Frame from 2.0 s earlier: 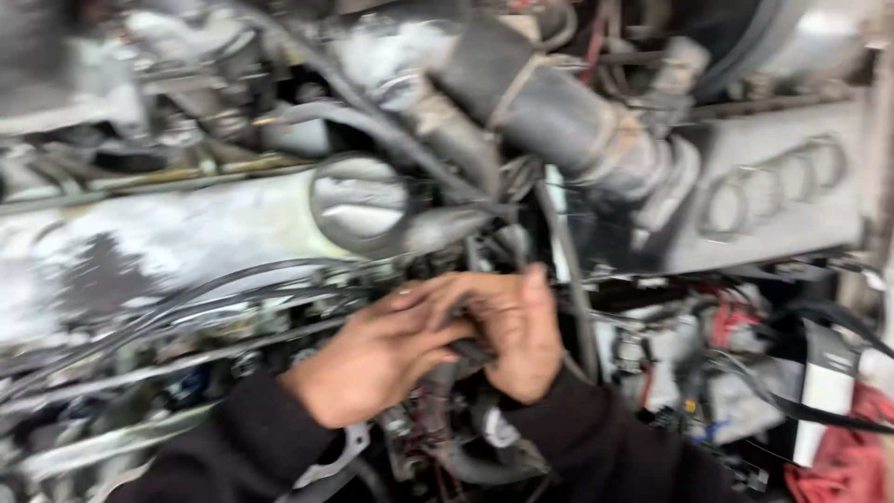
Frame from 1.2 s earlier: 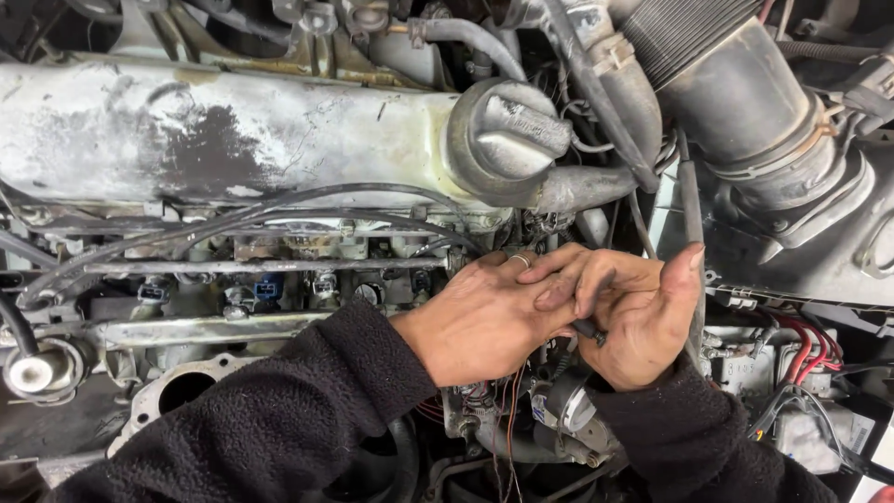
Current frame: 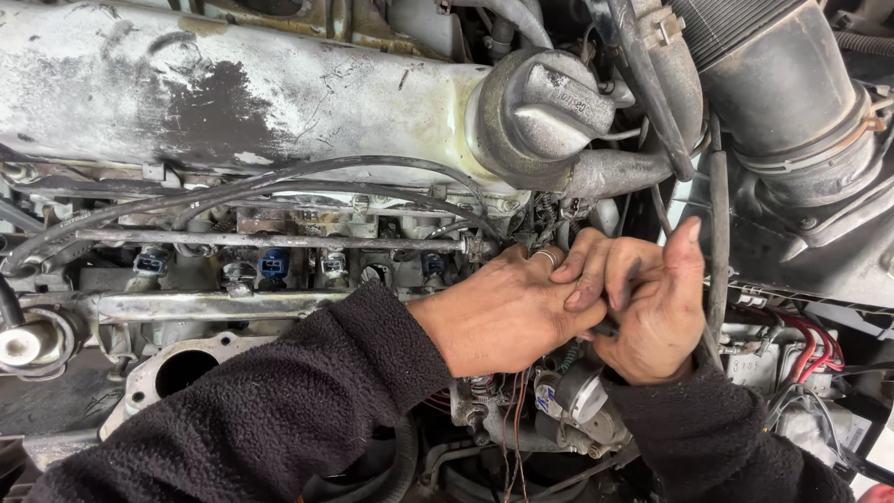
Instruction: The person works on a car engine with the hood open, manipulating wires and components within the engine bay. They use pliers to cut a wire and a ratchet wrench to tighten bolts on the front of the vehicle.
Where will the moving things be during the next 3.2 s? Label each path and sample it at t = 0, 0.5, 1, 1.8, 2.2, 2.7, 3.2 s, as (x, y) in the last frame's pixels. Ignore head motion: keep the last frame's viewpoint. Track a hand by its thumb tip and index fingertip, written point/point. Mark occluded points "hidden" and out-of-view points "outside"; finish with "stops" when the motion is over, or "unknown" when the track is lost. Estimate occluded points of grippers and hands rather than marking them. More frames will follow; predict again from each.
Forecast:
black-sleeved wire harness: (602, 328) (609, 322) (589, 300) (611, 299) (600, 307) (601, 319) (577, 266)
left hand: (561, 328)/(592, 309) (580, 331)/(596, 313) (581, 324)/(584, 275) (634, 290)/(579, 276) (587, 281)/(578, 326) (594, 325)/(566, 351) outside
right hand: (711, 226)/(627, 314) (712, 219)/(637, 309) (613, 310)/(591, 281) (616, 313)/(610, 294) (616, 324)/(609, 300) (608, 332)/(604, 308) (587, 281)/(582, 271)

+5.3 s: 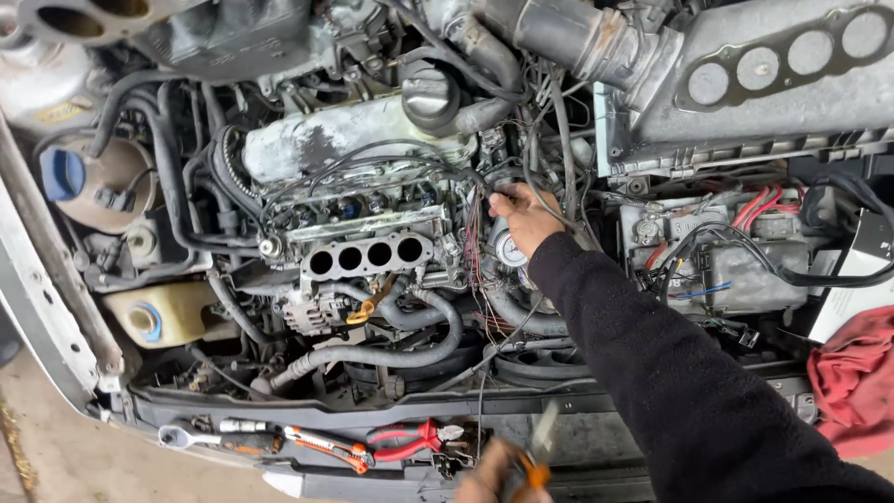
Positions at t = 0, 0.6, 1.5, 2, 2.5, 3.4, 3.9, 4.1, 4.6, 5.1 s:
orange-handled needle-nose pliers: (534, 458) (439, 251) (443, 241) (447, 244) (453, 254) (466, 260) (425, 362) (402, 397) (397, 383) (424, 389)
black-sleeved wire harness: (492, 189) (486, 203) (485, 206) (489, 206) (490, 214) (492, 212) (513, 175) (498, 168) (512, 167) (502, 160)
left hand: (528, 469)/(503, 433) (428, 269)/(422, 277) (435, 257)/(422, 269) (455, 255)/(437, 266) (460, 258)/(449, 276) (473, 276)/(456, 294) (429, 393)/(439, 393) (416, 432)/(427, 426) (415, 408)/(412, 415) (446, 405)/(432, 417)
right hand: (494, 198)/(494, 195) (486, 213)/(487, 207) (484, 218)/(485, 210) (490, 217)/(490, 210) (500, 223)/(494, 211) (497, 222)/(495, 209) (514, 186)/(528, 172) (514, 169)/(525, 161) (516, 177)/(530, 154) (499, 168)/(507, 142)

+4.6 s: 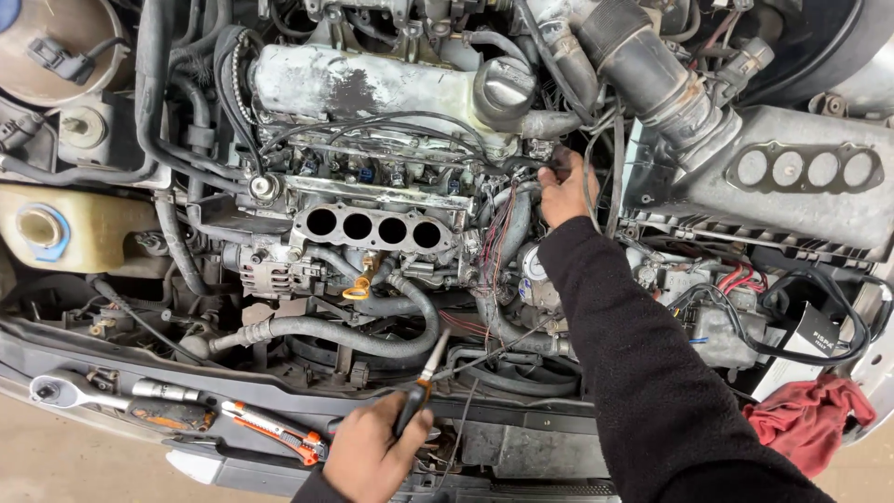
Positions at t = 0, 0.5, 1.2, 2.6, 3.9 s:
orange-handled needle-nose pliers: (419, 391) (443, 399) (443, 390) stops
black-sleeved wire harness: (538, 163) (543, 154) (551, 148) (542, 171) (524, 171)
left hand: (422, 419)/(410, 425) (453, 417)/(426, 427) (452, 410)/(432, 421) (457, 408)/(447, 415) (456, 409)/(444, 417)
right hand: (542, 175)/(560, 155) (537, 162)/(554, 136) (551, 152)/(597, 129) (546, 177)/(548, 160) (530, 180)/(530, 161)

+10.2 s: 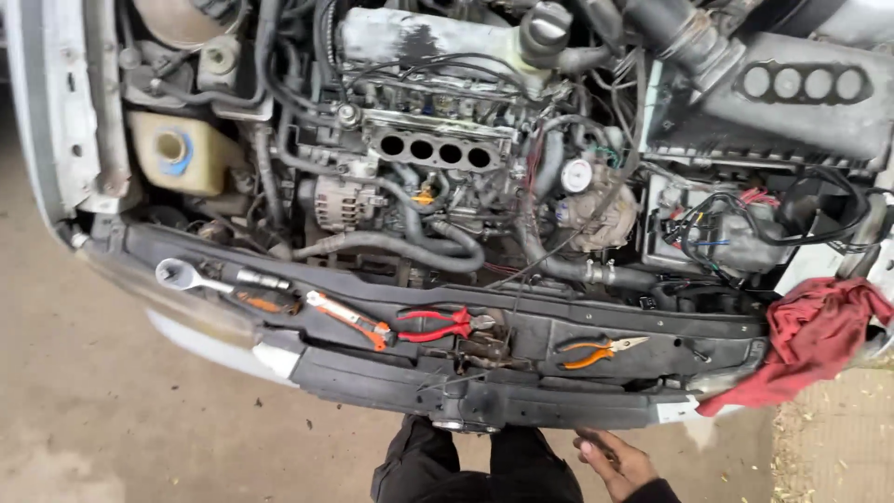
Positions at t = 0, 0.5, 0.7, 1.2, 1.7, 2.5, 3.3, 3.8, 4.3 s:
ratchet wrench with black and orange handle: (228, 289) (228, 289) (228, 289) (228, 289) (237, 330) (77, 471) (173, 335) (145, 336) outside
long chrome socket: (263, 279) (263, 279) (263, 279) (263, 279) (263, 279) (263, 279) (263, 279) (246, 310) outside
orange and silver utility knife: (348, 320) (348, 320) (348, 320) (348, 320) (363, 353) (362, 341) (300, 445) (332, 472) (347, 331)
right hand: (591, 450)/(586, 436) (574, 452)/(574, 437) (586, 448)/(585, 431) (537, 446)/(538, 419) (346, 409)/(351, 380) (346, 352)/(342, 331) (286, 476)/(267, 465) (319, 501)/(303, 486) (327, 349)/(313, 335)

